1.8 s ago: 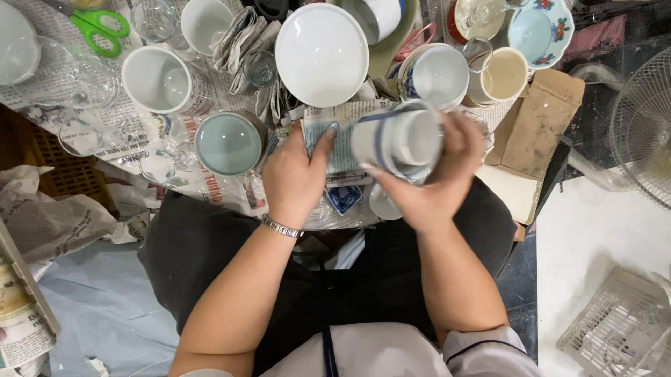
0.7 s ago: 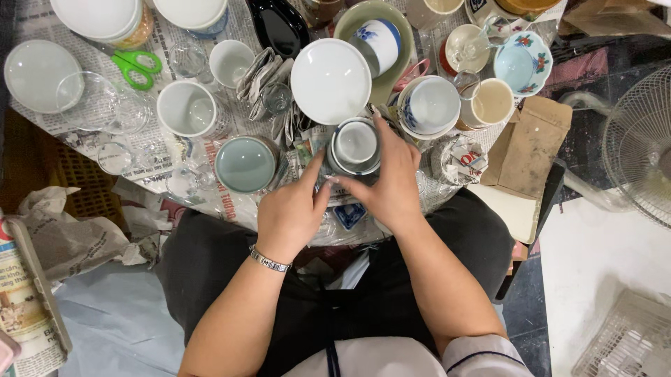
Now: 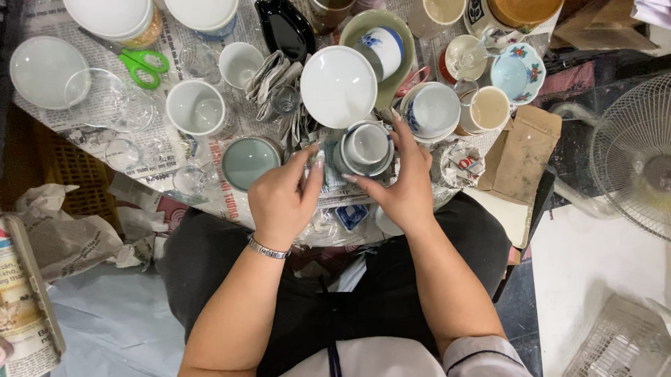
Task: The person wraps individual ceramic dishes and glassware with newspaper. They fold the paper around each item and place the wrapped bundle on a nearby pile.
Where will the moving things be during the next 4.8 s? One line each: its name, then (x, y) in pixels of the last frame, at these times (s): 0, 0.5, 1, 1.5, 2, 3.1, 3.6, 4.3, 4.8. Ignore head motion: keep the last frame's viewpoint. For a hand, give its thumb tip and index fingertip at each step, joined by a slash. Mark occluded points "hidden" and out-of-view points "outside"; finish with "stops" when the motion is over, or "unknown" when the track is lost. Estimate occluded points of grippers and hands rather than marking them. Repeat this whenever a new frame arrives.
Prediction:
blue-striped mug with a small white cup nested inside: (366, 149) (342, 153) (340, 159) stops
newspaper sheet with blue headline: hidden hidden hidden outside outside outside outside (160, 10) (397, 184)
white dish with blue rim: hidden hidden hidden hidden hidden hidden hidden (227, 84) (356, 233)
left hand: (316, 163)/(314, 147) (323, 160)/(317, 149) (316, 160)/(311, 149) (227, 156)/(251, 143) (199, 127)/(229, 118) (202, 109)/(233, 103) (209, 112)/(234, 109) (209, 138)/(185, 117) (323, 219)/(330, 198)
right hand: (351, 183)/(398, 117) (340, 189)/(378, 119) (341, 196)/(390, 118) (343, 132)/(336, 82) outside outside outside (301, 65)/(270, 0) (466, 207)/(467, 191)

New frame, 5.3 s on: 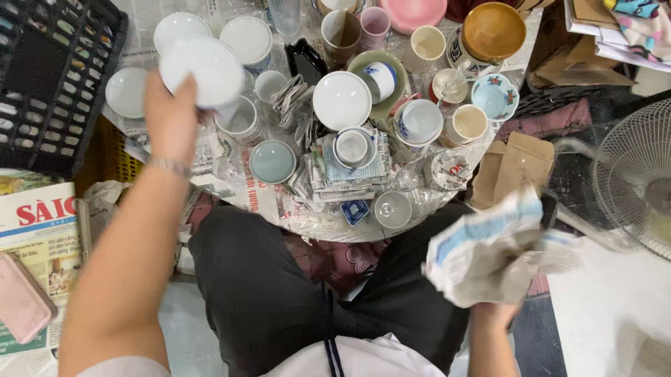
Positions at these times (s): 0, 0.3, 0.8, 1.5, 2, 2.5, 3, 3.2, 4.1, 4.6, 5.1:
newspaper sheet with blue headline: (498, 257) (473, 261) (469, 256) (465, 257) (438, 294) (431, 310) (450, 327) (452, 326) (449, 324) (453, 337) (452, 305)
white dish with blue rim: (201, 71) (166, 39) (177, 26) (194, 23) hidden hidden hidden hidden hidden hidden hidden
left hand: (188, 78)/(177, 67) (146, 29)/(132, 20) (146, 9)/(143, 12) (182, 46)/(176, 32) (421, 333)/(425, 303) (425, 343)/(419, 328) (463, 367)/(473, 318) (438, 369)/(463, 341) (382, 331)/(411, 335) (405, 353)/(421, 342) (410, 292)/(403, 286)
right hand: (523, 258)/(522, 243) (501, 259)/(497, 247) (496, 264)/(487, 255) (488, 267)/(480, 261) (463, 288)/(448, 297) (447, 317)/(454, 298) (499, 327)/(547, 309) (533, 333)/(562, 327) (470, 364)/(454, 347) (465, 354)/(457, 335) (478, 303)/(475, 297)

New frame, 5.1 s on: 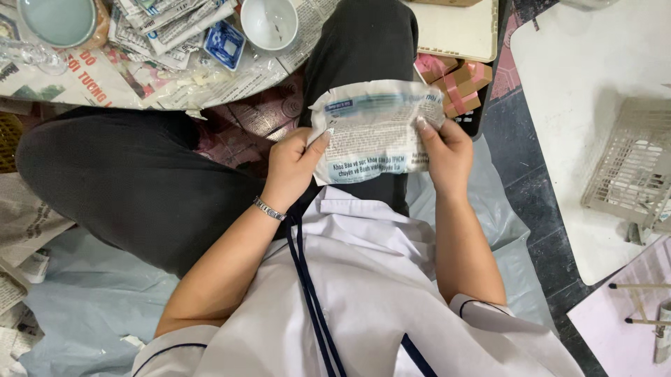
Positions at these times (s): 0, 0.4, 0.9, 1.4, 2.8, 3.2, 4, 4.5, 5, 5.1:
newspaper sheet with blue headline: (375, 132) (367, 129) (368, 123) (367, 120) (357, 119) (368, 121) (366, 157) (368, 145) (367, 124) (365, 122)
left hand: (331, 138)/(327, 137) (331, 141)/(308, 116) (379, 188)/(384, 128) (372, 159)/(379, 120) (375, 168)/(390, 132) (378, 166)/(385, 124) (326, 165)/(355, 154) (333, 187)/(354, 172) (335, 118)/(328, 134) (334, 109)/(328, 127)
right hand: (420, 126)/(418, 121) (407, 117)/(422, 113) (410, 116)/(420, 113) (409, 161)/(424, 133) (419, 181)/(455, 126) (416, 156)/(402, 157) (411, 143)/(424, 120) (411, 178)/(394, 164) (412, 120)/(412, 133) (408, 116)/(413, 125)

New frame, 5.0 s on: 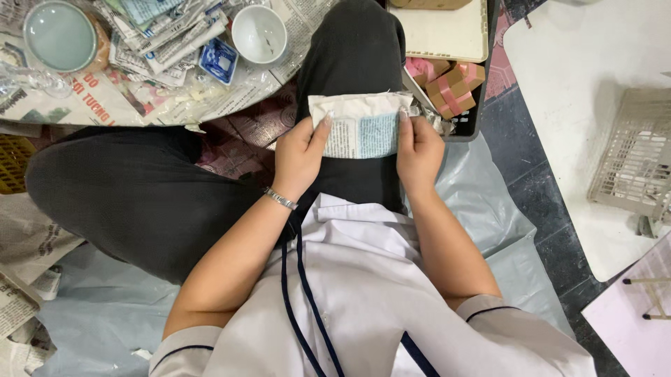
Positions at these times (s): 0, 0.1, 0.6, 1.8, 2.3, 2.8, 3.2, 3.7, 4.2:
newspaper sheet with blue headline: (360, 126) (358, 124) (361, 126) (379, 165) (363, 186) (345, 175) (233, 83) (135, 44) (180, 29)
left hand: (328, 121)/(322, 137) (326, 112)/(321, 131) (345, 125)/(323, 98) (365, 182)/(362, 174) (346, 170)/(358, 167) (336, 161)/(342, 161) (209, 79)/(206, 69) (76, 29)/(101, 26) (129, 12)/(143, 17)
right hand: (404, 119)/(405, 132) (400, 116)/(406, 125) (388, 124)/(401, 129) (385, 153)/(380, 141) (373, 197)/(354, 193) (364, 218)/(340, 185) (247, 73)/(243, 54) (190, 34)/outside (207, 9)/outside

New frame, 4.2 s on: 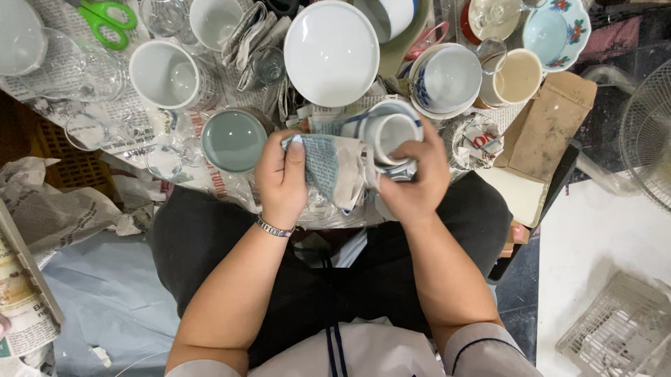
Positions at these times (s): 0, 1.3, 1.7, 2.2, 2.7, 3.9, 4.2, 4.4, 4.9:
blue-striped mug with a small white cup nested inside: (390, 134) (363, 141) (356, 141) (355, 153) (356, 151) (356, 139) stops
newspaper sheet with blue headline: (333, 168) (326, 139) hidden hidden hidden (322, 142) (322, 139) (337, 161) (337, 161)
left hand: (298, 141)/(300, 137) (324, 142)/(308, 120) (317, 139)/(300, 129) (318, 144)/(305, 149) (319, 144)/(302, 136) (325, 143)/(303, 112) (313, 137)/(301, 122) (304, 139)/(293, 124) (290, 145)/(286, 138)
right hand: (368, 163)/(399, 148) (346, 169)/(370, 138) (350, 167)/(364, 136) (353, 171)/(367, 137) (353, 174)/(367, 140) (348, 177)/(367, 131) (344, 189)/(378, 140) (416, 180)/(477, 136) (451, 160)/(516, 116)

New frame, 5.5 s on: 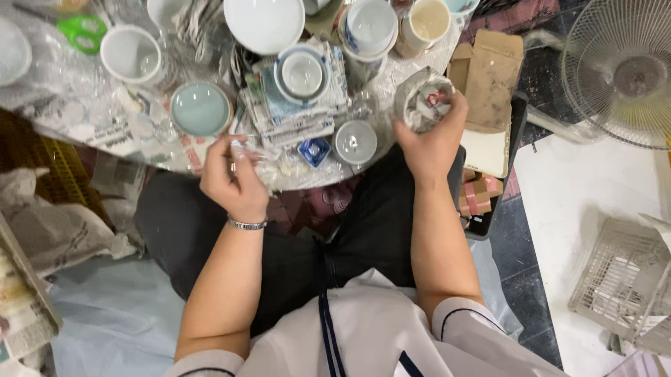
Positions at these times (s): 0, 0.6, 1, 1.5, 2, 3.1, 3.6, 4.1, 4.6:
cup wrapped in newspaper with red print: (425, 102) (319, 221) (314, 215) (321, 210) (325, 212) (336, 215) (334, 195) (328, 198) (317, 226)
left hand: (237, 145)/(242, 138) (320, 217)/(312, 193) (319, 205)/(307, 189) (294, 198)/(302, 180) (314, 205)/(305, 186) (303, 199)/(319, 186) (295, 194)/(299, 176) (302, 204)/(299, 182) (275, 194)/(308, 182)
right hand: (393, 121)/(444, 92) (330, 232)/(325, 208) (332, 222)/(328, 201) (348, 207)/(351, 202) (350, 235)/(357, 219) (363, 189)/(360, 185) (349, 230)/(357, 224) (327, 229)/(331, 218) (319, 307)/(311, 295)

